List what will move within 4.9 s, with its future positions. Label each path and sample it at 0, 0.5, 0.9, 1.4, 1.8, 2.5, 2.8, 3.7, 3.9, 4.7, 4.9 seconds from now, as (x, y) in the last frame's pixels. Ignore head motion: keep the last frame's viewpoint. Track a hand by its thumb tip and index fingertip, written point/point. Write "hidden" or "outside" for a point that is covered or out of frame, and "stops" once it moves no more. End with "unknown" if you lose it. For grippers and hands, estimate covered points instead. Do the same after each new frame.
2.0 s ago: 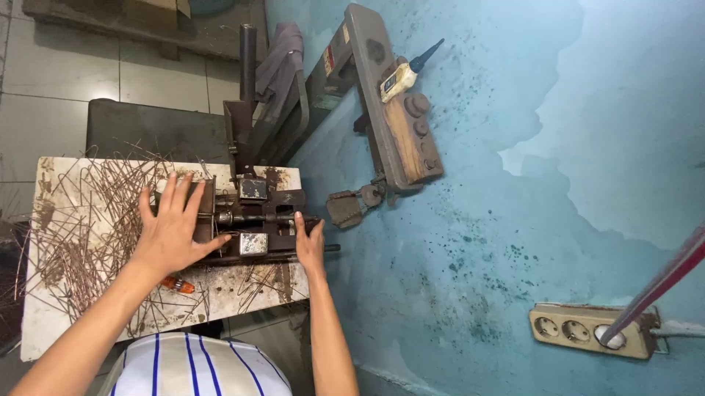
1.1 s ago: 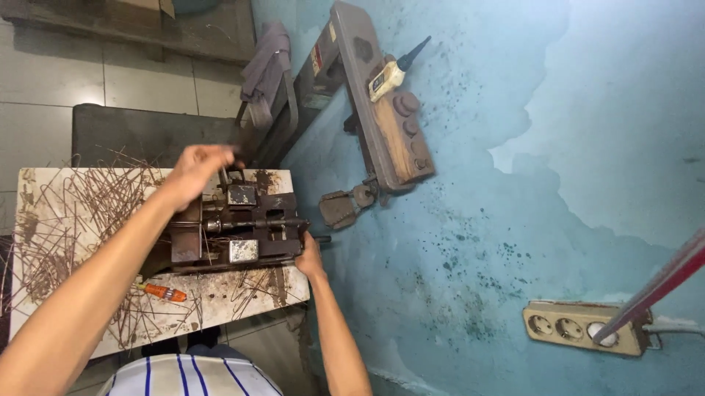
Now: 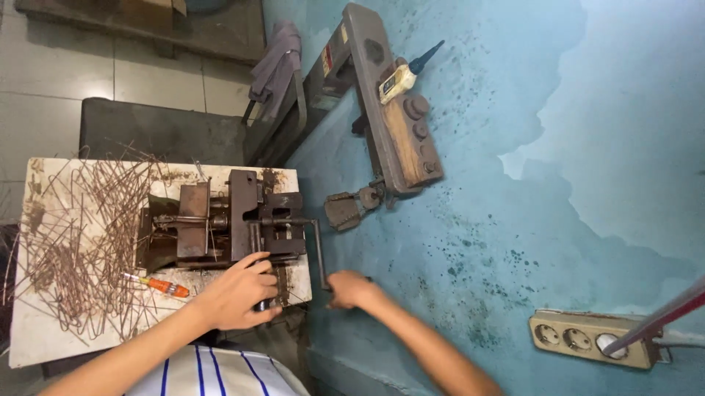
metal crank handle with shaft: (318, 239) (323, 204) (311, 206) (318, 238) (320, 201) (322, 236) (323, 205) (322, 235) (328, 215) (310, 227) (316, 239)
left hand: (283, 311)/(268, 302) (274, 306)/(256, 308) stops
right hand: (328, 310)/(336, 292) (344, 184)/(344, 160) (317, 192)/(317, 164) (330, 306)/(341, 292) (345, 167)/(344, 154) (334, 283)/(341, 280) (354, 174)/(358, 169) (356, 274)/(354, 272) (368, 212)/(367, 214) (311, 259)/(311, 241) (337, 292)/(337, 294)

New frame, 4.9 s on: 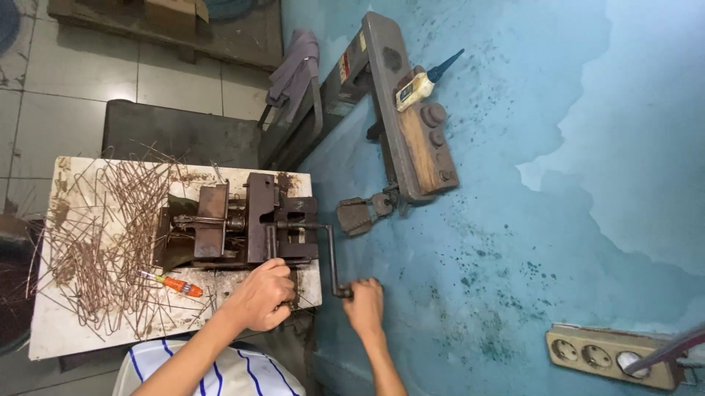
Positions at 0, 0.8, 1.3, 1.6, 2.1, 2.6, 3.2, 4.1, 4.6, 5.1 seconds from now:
hinged metal clamp lever: (271, 244) (272, 251) (258, 146) (258, 111) stops
metal crank handle with shaft: (331, 243) (330, 244) (324, 241) (322, 233) (325, 230) (339, 231) (312, 232) (333, 232) stops
thin bent copper-colored wire: (203, 220) (203, 220) (203, 220) (203, 220) (203, 220) (203, 220) (203, 220) (204, 221) (202, 221) (161, 240)
left hand: (285, 310)/(280, 308) (252, 272)/(263, 225) (260, 141)/(262, 155) (252, 130)/(240, 140) (239, 188)/(234, 178) (238, 187)/(235, 184) (191, 168)/(183, 178) (157, 199)/(175, 202) (164, 220)/(165, 218) (147, 239)/(156, 234)
right hand: (350, 297)/(349, 299) (335, 291)/(338, 291) (328, 260)/(324, 261) (323, 219)/(329, 228) (327, 222)/(320, 230) (342, 220)/(333, 226) (307, 231)/(312, 225) (237, 250)/(248, 216) (237, 251)/(242, 250) (240, 281)/(249, 254)

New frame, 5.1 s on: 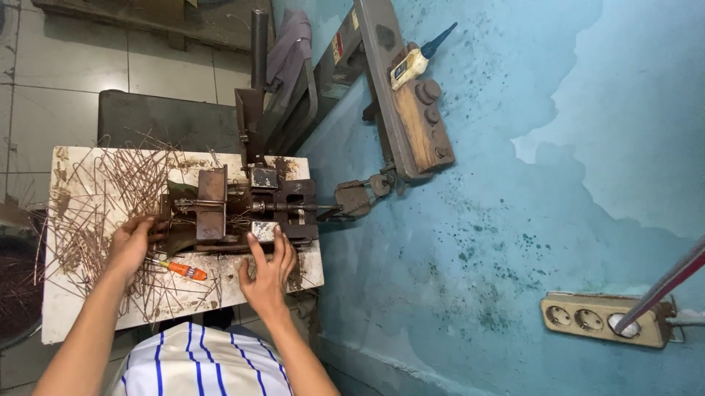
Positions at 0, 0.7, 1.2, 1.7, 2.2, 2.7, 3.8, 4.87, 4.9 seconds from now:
thin bent copper-colored wire: hidden hidden hidden hidden hidden (155, 201) (156, 208) (219, 203) (219, 202)
left hand: (149, 223)/(157, 218) (137, 232)/(120, 211) (143, 201)/(146, 195) (117, 189)/(112, 168) (135, 214)/(129, 191) (158, 209)/(147, 220) (151, 212)/(152, 204) (179, 221)/(172, 210) (178, 222)/(170, 210)
right hand: (243, 260)/(250, 233) (241, 263)/(252, 233) (243, 262)/(252, 233) (243, 262)/(253, 234) (240, 261)/(251, 234) (240, 261)/(252, 234) (242, 260)/(253, 233) (266, 207)/(263, 206) (263, 206)/(261, 206)

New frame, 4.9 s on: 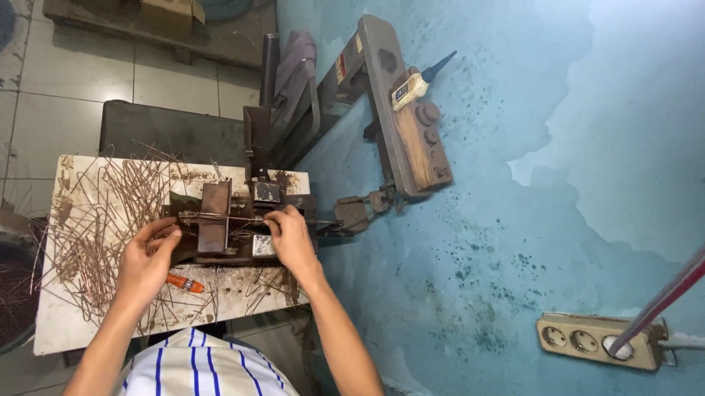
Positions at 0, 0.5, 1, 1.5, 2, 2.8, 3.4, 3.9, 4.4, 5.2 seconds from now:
left hand: (182, 236)/(174, 223) (217, 250)/(228, 217) (216, 249)/(227, 218) (215, 249)/(225, 222) (233, 257)/(226, 221) (231, 254)/(234, 223) (229, 254)/(234, 225) (236, 258)/(228, 210) (235, 257)/(227, 211) (247, 143)/(227, 138)
right hand: (265, 222)/(263, 221) (253, 220)/(248, 220) (257, 224)/(246, 221) (230, 272)/(243, 224) (232, 291)/(253, 249) (333, 218)/(337, 225) (328, 214)/(338, 227) (325, 212)/(335, 222) (316, 211)/(327, 213) (312, 214)/(334, 223)

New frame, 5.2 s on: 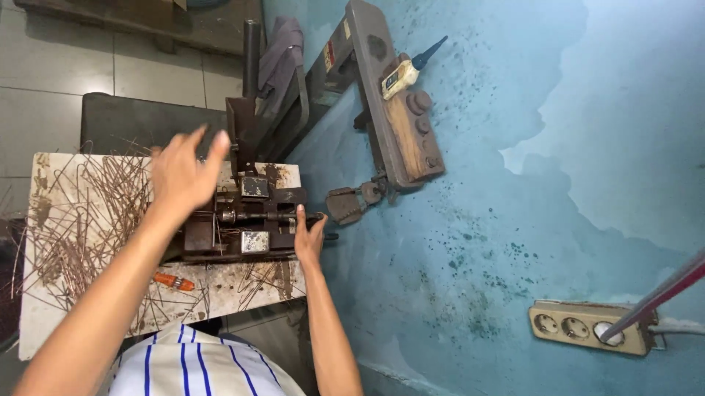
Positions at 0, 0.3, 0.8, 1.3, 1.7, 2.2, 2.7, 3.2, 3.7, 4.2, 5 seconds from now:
hinged metal clamp lever: (246, 97) (244, 101) (262, 216) (259, 241) (260, 237) (261, 236) (259, 236) (261, 237) (258, 236) (261, 234) (258, 239)
metal crank handle with shaft: (312, 219) (312, 220) (313, 220) (317, 221) (314, 226) (331, 202) (316, 215) (336, 213) (312, 216) (334, 213) (322, 235)
left hand: (228, 138)/(208, 133) (246, 105)/(227, 121) (247, 249)/(258, 189) (238, 275)/(269, 225) (285, 315)/(277, 301) (280, 312)/(274, 301) (279, 313)/(272, 302) (280, 311)/(275, 303) (281, 309)/(269, 304) (283, 307)/(271, 300) (278, 314)/(269, 306)
right hand: (301, 208)/(324, 216) (301, 209)/(316, 216) (300, 207)/(313, 212) (322, 230)/(320, 214) (308, 266)/(314, 244) (356, 192)/(362, 181) (313, 245)/(309, 223) (372, 222)/(372, 225) (311, 224)/(307, 200) (369, 212)/(369, 220) (337, 285)/(336, 278)

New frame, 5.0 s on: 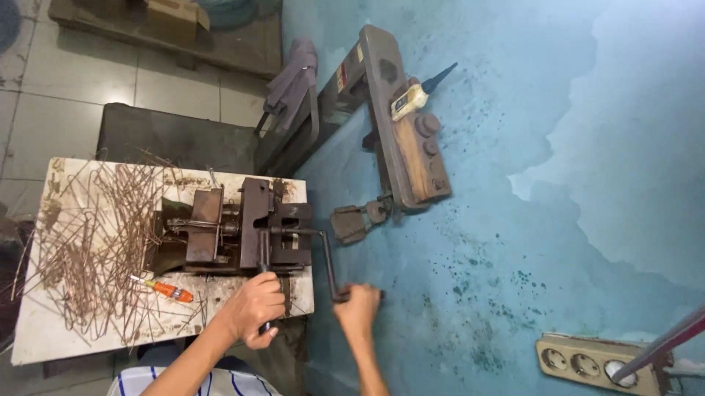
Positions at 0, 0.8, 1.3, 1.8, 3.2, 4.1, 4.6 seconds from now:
hinged metal clamp lever: (263, 251) (264, 250) (263, 249) (261, 254) (260, 114) stops
metal crank handle with shaft: (327, 250) (320, 231) (331, 248) (324, 250) (335, 235) stops
left hand: (279, 328)/(270, 320) (281, 327)/(269, 318) (282, 325)/(274, 318) (240, 276)/(266, 223) (256, 166)/(235, 162) (146, 255)/(136, 221) (145, 248)/(167, 232)
right hand: (340, 302)/(339, 294) (319, 239)/(321, 204) (355, 290)/(346, 282) (332, 305)/(331, 296) (337, 223)/(331, 224) (340, 224)/(328, 229) (340, 224)/(327, 229)

